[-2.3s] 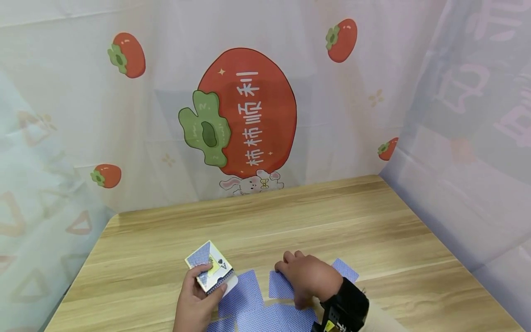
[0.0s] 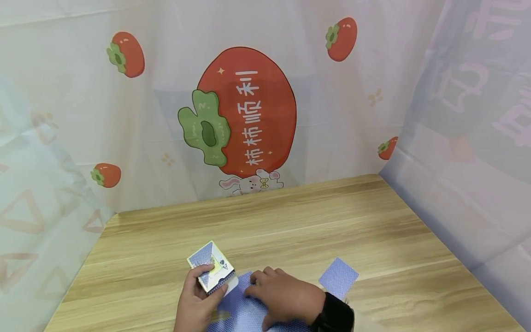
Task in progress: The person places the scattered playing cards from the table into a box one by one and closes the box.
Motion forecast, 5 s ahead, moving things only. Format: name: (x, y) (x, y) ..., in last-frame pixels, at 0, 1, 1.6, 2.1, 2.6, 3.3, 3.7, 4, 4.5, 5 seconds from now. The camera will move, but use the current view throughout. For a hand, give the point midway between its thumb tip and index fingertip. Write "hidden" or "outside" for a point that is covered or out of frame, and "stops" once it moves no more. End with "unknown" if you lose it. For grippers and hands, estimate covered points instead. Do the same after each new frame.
blue-backed playing card: (253, 308) (246, 309) (247, 311) (247, 311) (249, 312) (250, 311) (249, 315) (247, 320) (244, 327) (245, 326)
right hand: (249, 316) (245, 312) (235, 321) (237, 316) (244, 321) (245, 306) (238, 321) (232, 330) outside outside

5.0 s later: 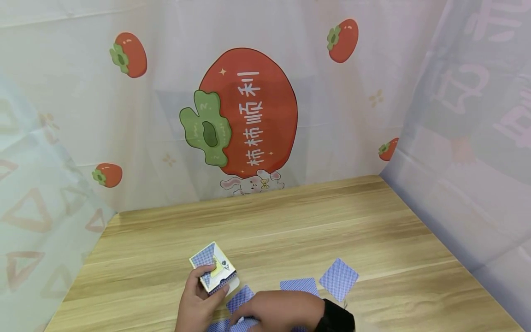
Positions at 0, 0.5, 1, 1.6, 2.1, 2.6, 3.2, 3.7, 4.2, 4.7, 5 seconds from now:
blue-backed playing card: (246, 326) (250, 308) (249, 299) (239, 297) (236, 293) (226, 285) hidden hidden hidden hidden hidden
blue-backed playing card: hidden hidden hidden hidden hidden hidden hidden (297, 300) (296, 307) (290, 308) (284, 300)
right hand: outside (235, 294) (236, 282) (235, 279) (234, 276) (229, 287) (238, 272) (274, 298) (272, 302) (266, 298) (264, 292)

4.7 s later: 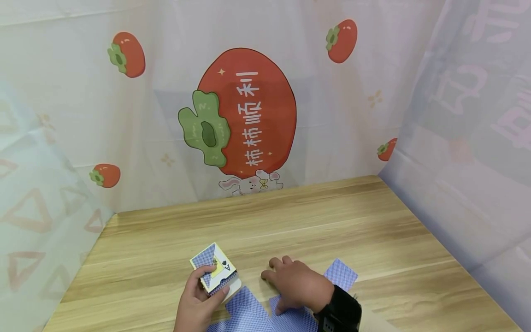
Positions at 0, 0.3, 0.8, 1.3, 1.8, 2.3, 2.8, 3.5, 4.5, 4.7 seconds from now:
blue-backed playing card: (289, 308) (283, 301) (278, 295) (282, 289) (294, 277) (296, 277) (294, 278) (291, 285) (291, 302) (287, 303)
right hand: (265, 298) (263, 292) (260, 297) (264, 291) (280, 274) (279, 273) (276, 275) (272, 282) (276, 305) (271, 304)

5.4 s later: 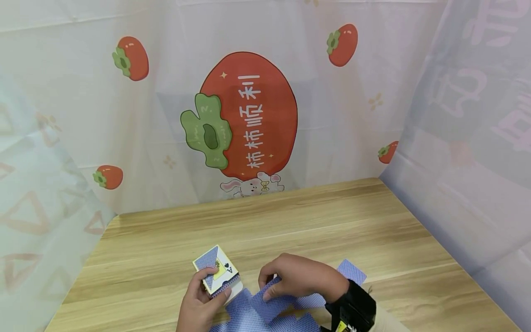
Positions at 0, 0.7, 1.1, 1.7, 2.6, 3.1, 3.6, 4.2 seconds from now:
blue-backed playing card: (273, 301) (246, 304) (243, 300) (241, 298) (227, 288) hidden hidden hidden
right hand: (259, 298) (236, 291) (236, 290) (235, 288) (232, 280) (238, 272) (244, 272) (265, 263)

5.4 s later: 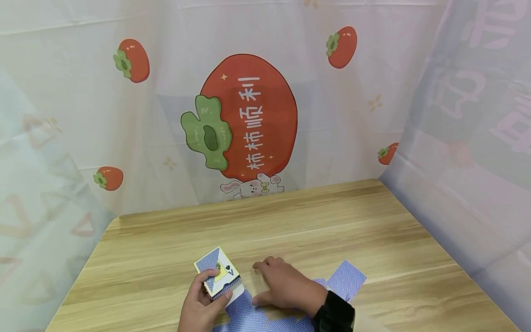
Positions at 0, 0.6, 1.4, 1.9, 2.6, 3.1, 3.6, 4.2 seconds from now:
right hand: (248, 287) (233, 324) (240, 331) (244, 327) (242, 329) (244, 328) (240, 325) outside

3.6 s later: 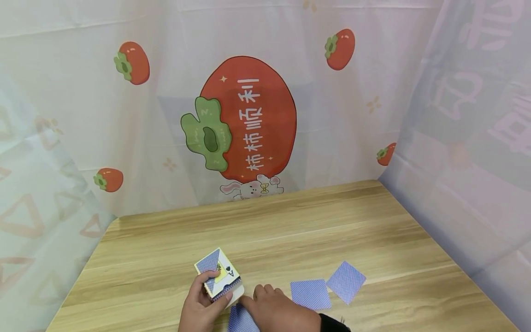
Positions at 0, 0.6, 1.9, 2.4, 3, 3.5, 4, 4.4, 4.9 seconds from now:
blue-backed playing card: (246, 320) (245, 323) (250, 318) (247, 308) (242, 302) (236, 298) (229, 293) (226, 287) hidden
right hand: (240, 326) outside (236, 313) (237, 298) (236, 289) (236, 288) (235, 288) (232, 285) (236, 277)

